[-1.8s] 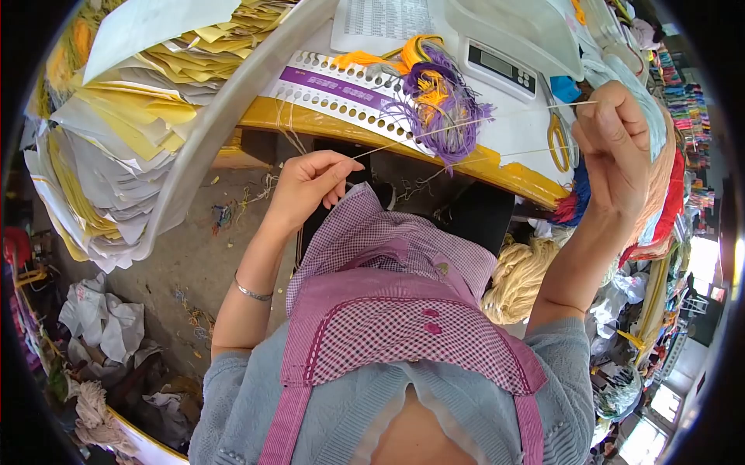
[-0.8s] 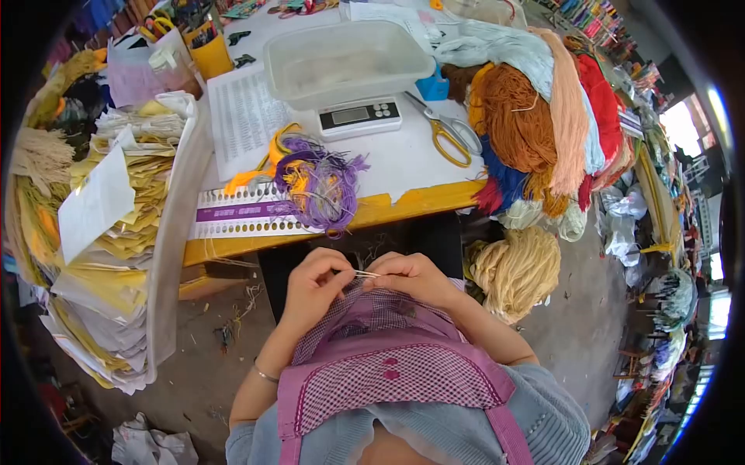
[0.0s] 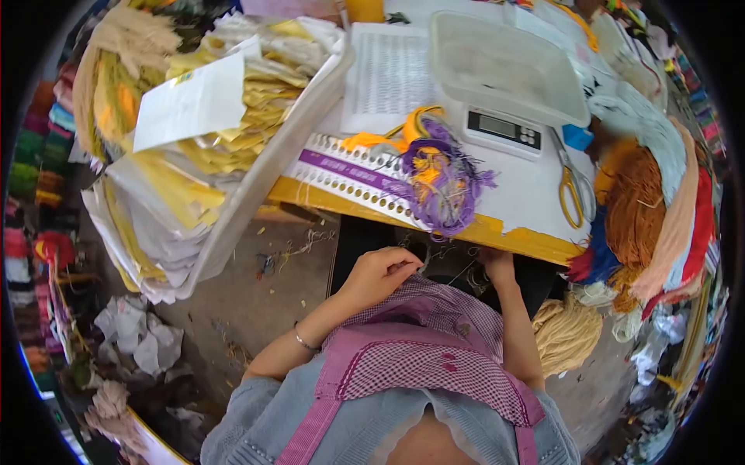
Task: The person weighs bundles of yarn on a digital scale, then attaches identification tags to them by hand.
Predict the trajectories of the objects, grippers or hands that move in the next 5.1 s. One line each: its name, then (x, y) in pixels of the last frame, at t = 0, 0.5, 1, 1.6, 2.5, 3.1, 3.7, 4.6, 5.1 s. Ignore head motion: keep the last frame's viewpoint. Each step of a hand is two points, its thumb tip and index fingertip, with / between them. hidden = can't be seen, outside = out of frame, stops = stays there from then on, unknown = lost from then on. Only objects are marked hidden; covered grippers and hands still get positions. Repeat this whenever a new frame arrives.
peach yarn skein: (676, 215) (676, 215) (676, 215) (676, 215) (676, 215) (676, 215) (674, 188) (384, 267) (360, 280)
left hand: (413, 269)/(417, 263) (408, 268)/(412, 263) (406, 263)/(410, 259) (405, 260)/(409, 256) (406, 261)/(410, 256) (397, 262)/(402, 260) (417, 264)/(422, 263) (403, 336)/(416, 305) (264, 335)/(273, 310)
right hand: (479, 252)/(482, 236) (488, 238)/(495, 226) (483, 243)/(487, 231) unknown

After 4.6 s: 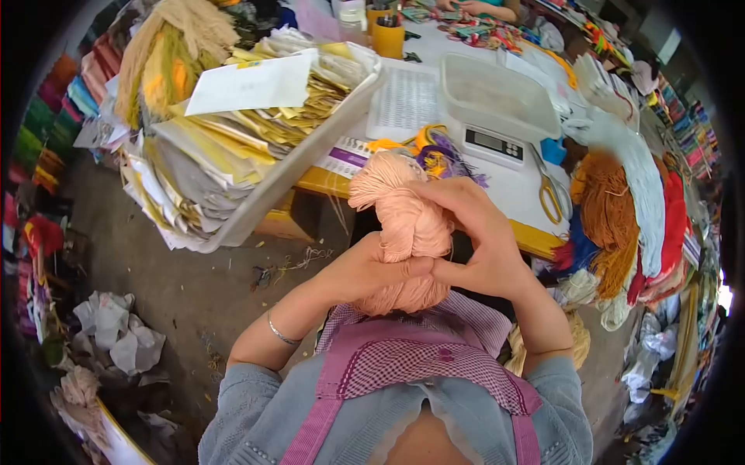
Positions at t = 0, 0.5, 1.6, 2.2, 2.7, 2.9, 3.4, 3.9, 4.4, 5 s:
peach yarn skein: (402, 232) (378, 248) (377, 231) (362, 240) (332, 281) (327, 243) (343, 224) (329, 208) (349, 211) (303, 270)
left hand: (428, 262)/(434, 247) (292, 279)/(303, 259) (363, 186)/(428, 180) (334, 195)/(352, 202) (288, 237)/(302, 218) (327, 191)/(336, 180) (336, 181)/(344, 175) (343, 172)/(349, 173) (348, 172)/(356, 163) (247, 237)/(253, 240)
right hand: (442, 257)/(420, 189) (463, 219)/(460, 196) (411, 221)/(410, 216) (485, 209)/(485, 219) (612, 145)/(606, 143) (421, 151)/(413, 148) (356, 165)/(355, 160) (356, 173)/(355, 165) (360, 179)/(356, 146) (361, 172)/(361, 156)

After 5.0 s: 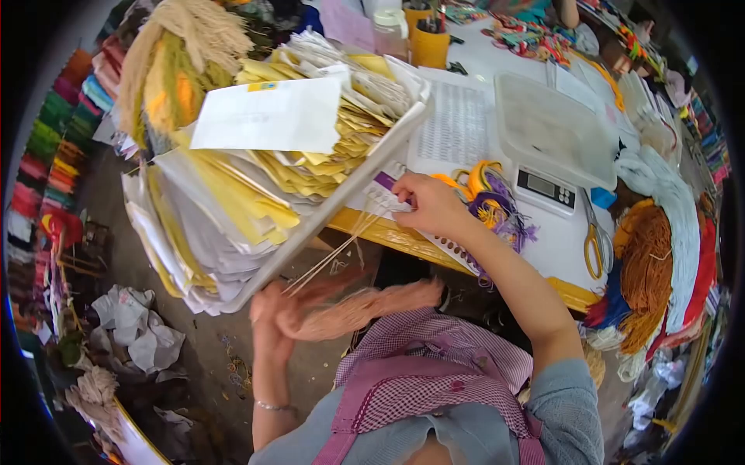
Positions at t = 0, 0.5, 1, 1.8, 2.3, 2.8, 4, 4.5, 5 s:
peach yarn skein: (332, 314) (199, 386) (216, 298) (200, 304) (210, 303) (212, 268) (334, 252) (282, 280) (266, 231)
white sheet of numbered labels: (268, 115) (261, 117) (222, 155) (256, 182) (299, 193) (308, 172) (413, 181) (458, 238) (449, 190)
small white number sticker: hidden hidden hidden hidden hidden hidden (580, 297) (593, 332) hidden
left hand: (272, 289)/(279, 291) (163, 378)/(162, 327) (174, 206)/(212, 190) (258, 273)/(263, 234) (276, 278)/(280, 239) (250, 181)/(256, 174) (318, 165)/(314, 209) (348, 235)/(362, 236) (321, 157)/(330, 124)
right hand: (400, 218)/(401, 196) (341, 100)/(360, 78) (305, 237)/(297, 226) (295, 177)/(282, 120) (315, 139)/(313, 130) (359, 129)/(349, 91) (578, 301)/(583, 311) (521, 246)/(454, 226) (498, 159)/(484, 139)

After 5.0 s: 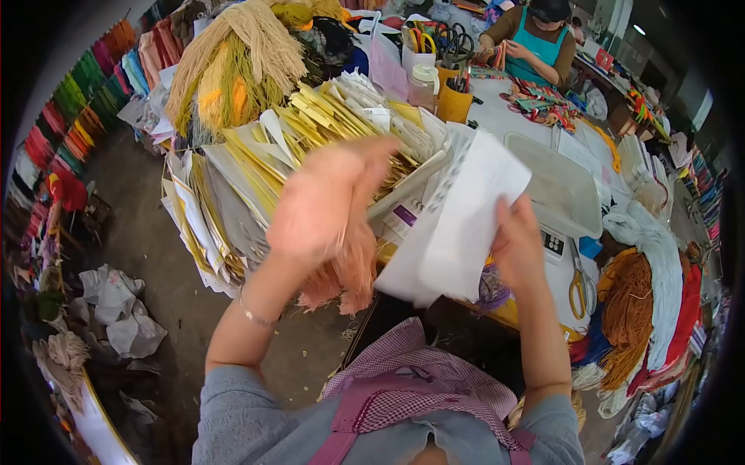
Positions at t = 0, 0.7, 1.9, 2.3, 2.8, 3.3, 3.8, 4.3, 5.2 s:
peach yarn skein: (320, 221) (334, 193) (410, 175) (393, 206) (384, 189) (389, 183) (401, 181) (404, 184) (419, 179)
white sheet of numbered labels: (460, 221) (430, 134) (443, 106) (395, 154) (416, 118) (408, 99) (341, 74) (370, 123) (346, 73)
bunch of yellow-backed label sheets: (384, 107) (358, 103) (367, 95) (339, 88) (340, 93) (347, 96) (364, 103) (360, 85) (330, 85)
left hand: (380, 172)/(386, 152) (348, 167)/(350, 150) (432, 147)/(420, 119) (444, 162)/(444, 137) (405, 162)/(401, 135) (421, 156)/(394, 130) (443, 150)/(429, 147) (437, 159)/(432, 153) (457, 165)/(447, 152)
right hand: (500, 200)/(491, 184) (443, 98)/(426, 91) (427, 81)/(408, 70) (372, 128)/(373, 128) (418, 90)/(408, 88) (413, 83)/(416, 80) (367, 85)/(349, 61) (385, 117)/(397, 111) (358, 80)/(365, 66)

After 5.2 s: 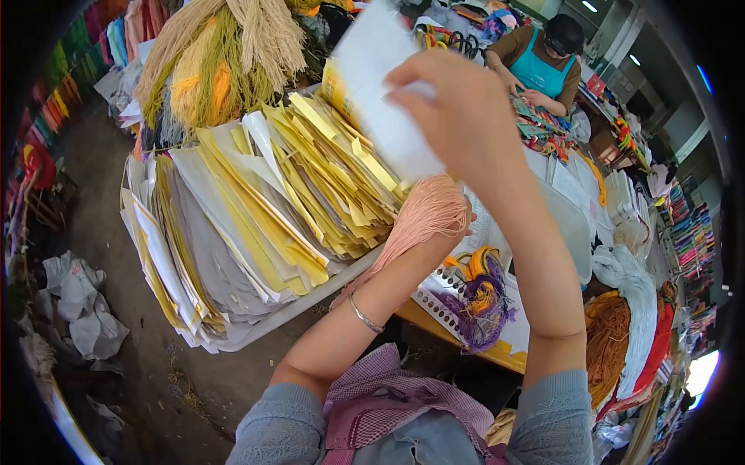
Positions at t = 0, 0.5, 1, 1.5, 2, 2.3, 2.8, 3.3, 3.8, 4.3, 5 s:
peach yarn skein: (426, 215) (425, 231) (370, 248) (365, 250) (367, 244) (409, 230) (412, 249) (407, 248) (366, 300) (411, 412) (411, 364)
white sheet of numbered labels: (378, 87) (401, 146) (402, 142) (380, 157) (378, 138) (358, 115) (372, 158) hidden hidden hidden hidden
bunch of yellow-backed label sheets: (340, 91) (371, 79) (368, 78) (368, 78) (368, 78) (357, 85) (378, 105) (387, 107) (401, 137) stops
left hand: (472, 207)/(459, 188) (462, 219)/(458, 215) (413, 224)/(371, 186) (411, 222)/(373, 187) (418, 222)/(383, 188) (466, 198)/(463, 191) (479, 195)/(473, 185) (481, 199)/(475, 186) (435, 231)/(427, 235) (244, 345)/(384, 190) (346, 291)/(406, 257)
right hand: (394, 101)/(405, 84) (405, 140)/(404, 124) (409, 132)/(410, 107) (385, 135)/(377, 112) (397, 136)/(398, 115) (400, 144)/(395, 123) (420, 187)/(413, 170) (345, 138)/(356, 134) (448, 343)/(465, 332) (453, 428)/(442, 407) (488, 370)/(489, 355)

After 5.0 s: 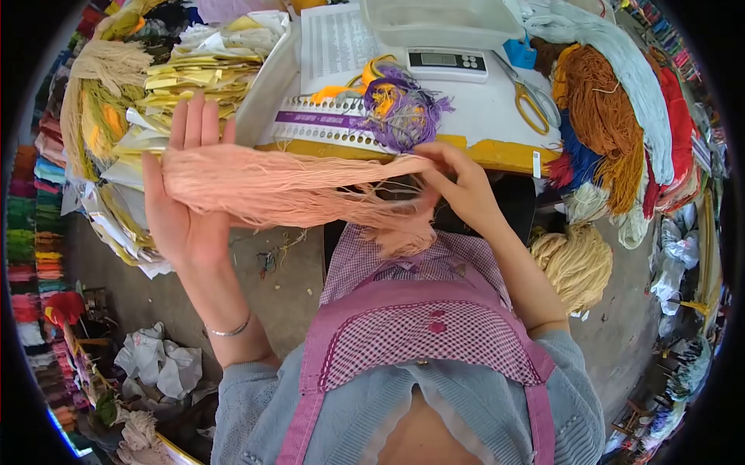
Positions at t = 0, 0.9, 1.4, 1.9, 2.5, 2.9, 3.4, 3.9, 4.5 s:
peach yarn skein: (274, 186) (219, 201) (239, 245) (217, 261) (264, 240) (207, 255) (242, 229) (268, 214) (300, 180)
left hand: (148, 153)/(190, 105) (105, 187)/(130, 125) (91, 230)/(106, 223) (76, 267)/(85, 266) (287, 255)/(348, 249) (73, 261)/(91, 176) (83, 264)/(76, 203) (134, 224)/(228, 116) (219, 142)/(319, 98)
right hand: (430, 171)/(422, 153) (358, 233)/(330, 218) (507, 203)/(498, 208) (600, 190)/(607, 185) (359, 197)/(365, 155) (376, 260)/(378, 244) (444, 203)/(422, 189) (399, 221)/(391, 190) (335, 163)/(337, 154)

